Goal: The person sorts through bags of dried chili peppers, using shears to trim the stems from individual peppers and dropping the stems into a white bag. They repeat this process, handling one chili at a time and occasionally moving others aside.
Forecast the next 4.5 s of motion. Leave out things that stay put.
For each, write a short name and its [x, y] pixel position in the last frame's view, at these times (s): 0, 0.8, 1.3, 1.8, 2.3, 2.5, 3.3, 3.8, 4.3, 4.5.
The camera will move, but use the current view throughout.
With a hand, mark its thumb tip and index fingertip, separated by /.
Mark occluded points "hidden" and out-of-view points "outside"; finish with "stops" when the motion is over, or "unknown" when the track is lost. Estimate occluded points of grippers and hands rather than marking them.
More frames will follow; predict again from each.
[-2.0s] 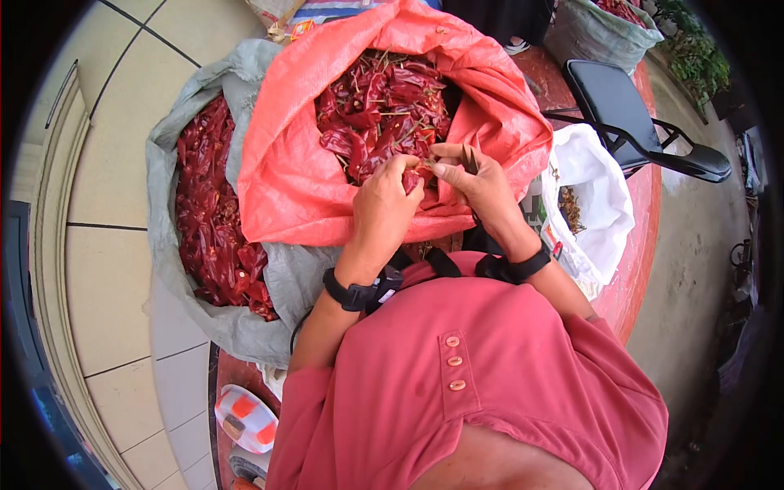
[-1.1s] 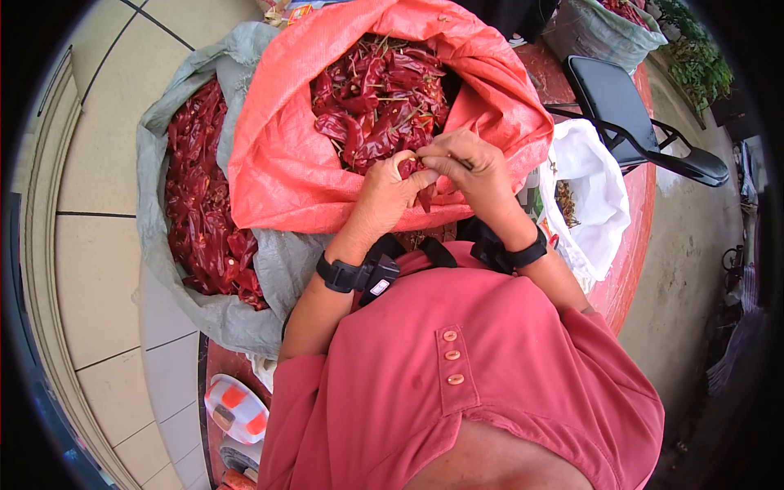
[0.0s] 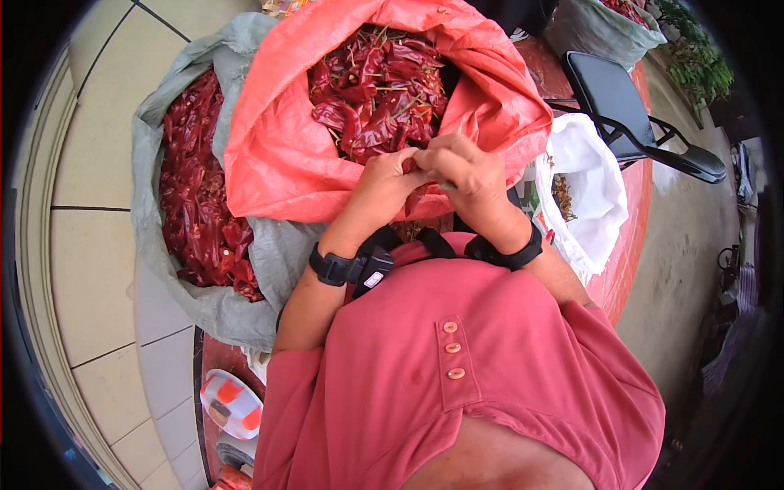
small metal shears: [447, 184] [518, 158] [444, 164] [439, 171] [458, 154] [462, 143] [432, 88] [468, 99] [452, 128] [439, 154]
small bunch of dried red chilies: [414, 179] [418, 164] [403, 172] [401, 176] [407, 171] [397, 169] hidden hidden hidden hidden
dried red chili pepper: hidden hidden hidden hidden hidden hidden hidden [414, 131] [405, 149] [409, 157]
left hand: [433, 167]/[429, 165] [434, 161]/[435, 153] [425, 172]/[418, 163] [435, 185]/[428, 171] [426, 175]/[423, 171] [417, 166]/[415, 168] [343, 168]/[339, 145] [435, 149]/[415, 99] [424, 154]/[404, 117] [421, 152]/[406, 136]
right hand: [434, 169]/[422, 160] [506, 172]/[504, 140] [443, 189]/[446, 154] [437, 195]/[440, 160] [443, 166]/[447, 151] [446, 155]/[453, 142] [412, 93]/[409, 95] [438, 94]/[431, 96] [415, 137]/[410, 127] [413, 141]/[408, 129]

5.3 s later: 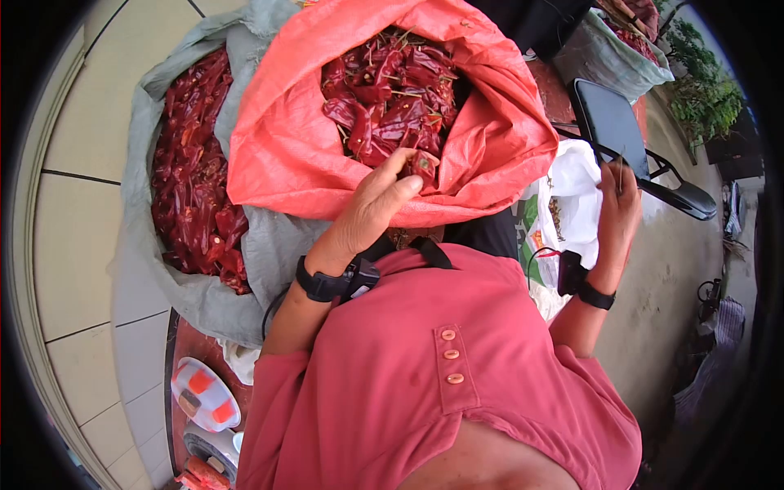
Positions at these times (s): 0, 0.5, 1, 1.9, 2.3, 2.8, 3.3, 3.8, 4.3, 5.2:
small metal shears: [619, 179] [463, 172] [449, 179] [446, 187] [452, 196] [439, 184] [449, 194] [443, 178] [431, 185] [421, 189]
dried red chili pepper: [419, 168] [408, 157] [409, 166] [407, 181] [420, 182] [411, 166] [415, 168] [402, 169] [393, 183] [382, 191]
left hand: [417, 177]/[427, 157] [407, 161]/[407, 147] [405, 167]/[410, 156] [409, 178]/[415, 177] [402, 182]/[415, 162] [419, 181]/[415, 140] [416, 174]/[419, 150] [399, 174]/[400, 169] [403, 190]/[403, 184] [398, 192]/[397, 179]
right hand: [607, 168]/[609, 170] [457, 184]/[460, 162] [451, 187]/[445, 176] [438, 197]/[437, 177] [451, 186]/[429, 185] [446, 184]/[425, 181] [455, 181]/[423, 192] [440, 189]/[434, 166] [422, 204]/[415, 170] [412, 205]/[422, 182]

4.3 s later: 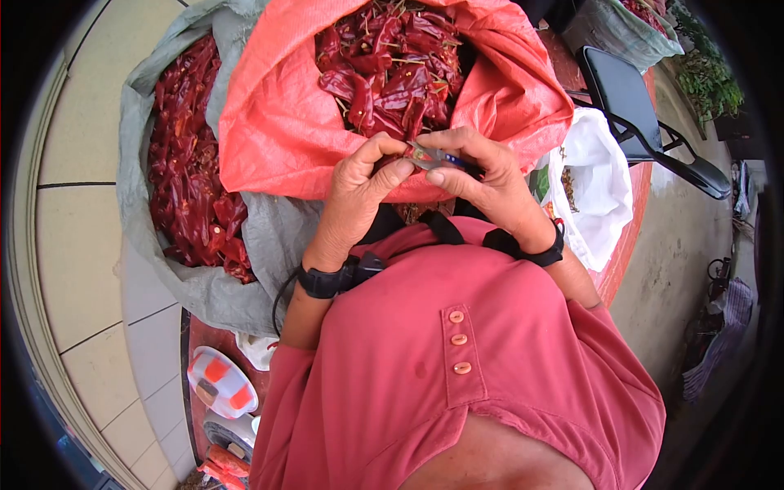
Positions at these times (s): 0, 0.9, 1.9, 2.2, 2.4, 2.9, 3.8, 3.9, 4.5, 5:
small metal shears: [441, 158] [430, 162] [432, 173] [429, 172] [425, 176] [455, 161] [459, 149] [467, 150] [479, 97] [501, 90]
dried red chili pepper: [398, 157] [387, 166] [392, 177] [391, 177] [389, 179] [397, 180] hidden hidden hidden hidden
short dried red chili pepper: hidden hidden hidden hidden hidden hidden hidden hidden [406, 103] [124, 151]
left hand: [410, 164]/[409, 157] [405, 166]/[403, 152] [406, 175]/[408, 167] [406, 176]/[405, 171] [404, 179]/[404, 174] [400, 182]/[397, 169] [363, 108]/[386, 86] [356, 109]/[372, 92] [397, 120]/[388, 114] [143, 151]/[112, 142]
right hand: [432, 179]/[422, 142] [421, 180]/[431, 154] [423, 193]/[431, 167] [422, 192]/[429, 168] [421, 192]/[431, 170] [444, 175]/[452, 156] [458, 166]/[461, 154] [462, 166]/[467, 155] [449, 101]/[427, 83] [473, 92]/[466, 88]

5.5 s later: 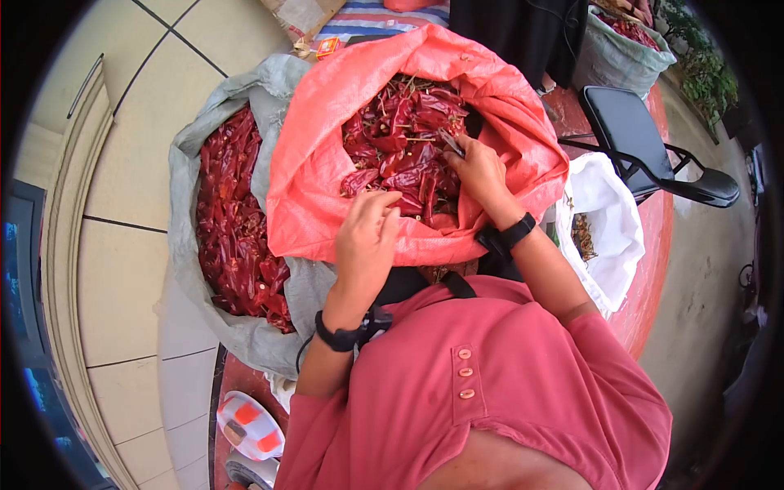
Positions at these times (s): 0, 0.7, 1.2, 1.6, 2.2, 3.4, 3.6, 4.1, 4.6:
small metal shears: [453, 146] [460, 188] [451, 197] [457, 181] [455, 183] [527, 196] [505, 186] [485, 191] [487, 199]
plump dried red chili pepper: hidden [422, 188] [431, 204] [430, 208] [434, 217] [434, 191] [430, 193] [404, 193] [416, 200]
dried red chili pepper: hidden hidden hidden hidden hidden hidden [453, 179] [433, 179] [440, 189]
left hand: [394, 212]/[396, 195] [430, 181]/[403, 141] [441, 202]/[435, 186] [442, 210]/[441, 216] [441, 216]/[437, 222] [446, 193]/[432, 182] [449, 194]/[437, 182] [434, 191]/[422, 176] [433, 196]/[427, 184]
right hand: [448, 156]/[455, 148] [432, 186]/[437, 178] [436, 191]/[428, 180] [438, 178]/[431, 185] [438, 183]/[434, 195] [502, 200]/[498, 193] [473, 190]/[472, 175] [473, 199]/[478, 184] [454, 201]/[458, 180]

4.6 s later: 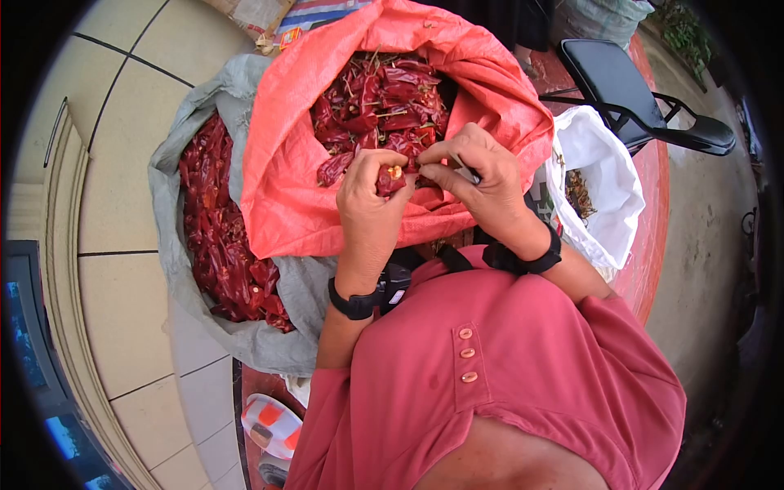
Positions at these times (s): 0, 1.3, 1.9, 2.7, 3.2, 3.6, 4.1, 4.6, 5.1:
small metal shears: [463, 168] [592, 150] [561, 150] [464, 133] [450, 143] [439, 163] [548, 157] [606, 159] [554, 152]
plump dried red chili pepper: [388, 180] [386, 207] hidden hidden hidden hidden hidden hidden hidden
dried red chili pepper: [412, 164] [416, 179] hidden hidden hidden hidden hidden hidden hidden
dried red chili pepper: hidden hidden hidden [400, 136] [413, 160] [415, 165] [391, 164] [172, 228] hidden
left hand: [406, 173]/[397, 162] [406, 191]/[396, 184] [217, 203]/[187, 197] [403, 139]/[386, 127] [431, 175]/[403, 153] [429, 178]/[430, 177] [407, 164]/[402, 150] [173, 218]/[156, 216] [342, 174]/[334, 157]
right hand: [428, 175]/[428, 152] [570, 126]/[568, 123] [549, 145]/[548, 133] [435, 138]/[426, 132] [424, 148]/[423, 150] [417, 166]/[415, 159] [587, 118]/[587, 102] [602, 161]/[608, 161] [542, 151]/[546, 140]

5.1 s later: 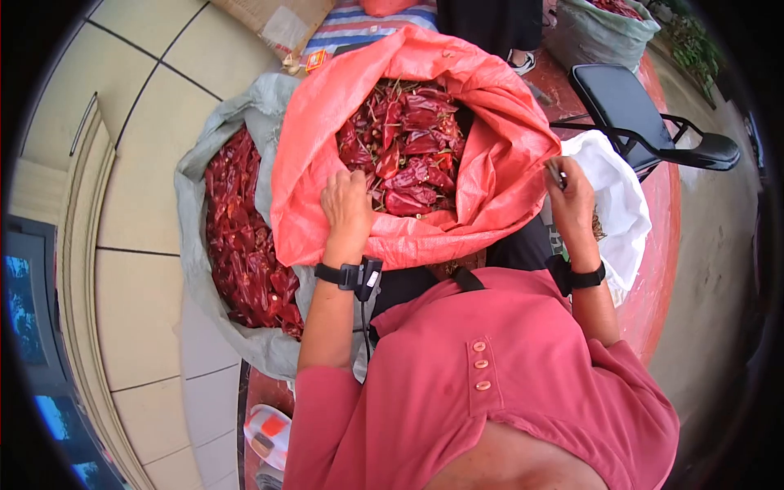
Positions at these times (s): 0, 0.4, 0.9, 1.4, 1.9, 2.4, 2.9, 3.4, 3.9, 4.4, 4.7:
small metal shears: [561, 176] [498, 188] [443, 204] [430, 171] [447, 176] [442, 193] [456, 200] [470, 198] [484, 196] [464, 183] [461, 196]
slender dried red chili pepper: [349, 182] [344, 176] [327, 186] [390, 201] hidden hidden hidden hidden hidden hidden hidden
broad dried red chili pepper: hidden hidden hidden hidden [403, 202] [419, 198] [411, 221] [386, 215] [403, 215] [406, 190] hidden
left hand: [364, 193]/[357, 177] [352, 182]/[342, 176] [329, 190]/[324, 185] [402, 205]/[388, 189] [398, 197]/[367, 155] [419, 207]/[416, 186] [417, 205]/[425, 213] [374, 191]/[397, 179] [385, 176]/[409, 170] [403, 187]/[412, 177] [433, 205]/[430, 185]
right hand: [549, 175]/[553, 165] [483, 189]/[482, 181] [427, 215]/[427, 206] [400, 188]/[399, 174] [423, 190]/[423, 194] [432, 198]/[437, 192] [430, 205]/[432, 206] [560, 153]/[561, 148] [455, 201]/[452, 192] [434, 194]/[439, 192] [439, 196]/[441, 188]

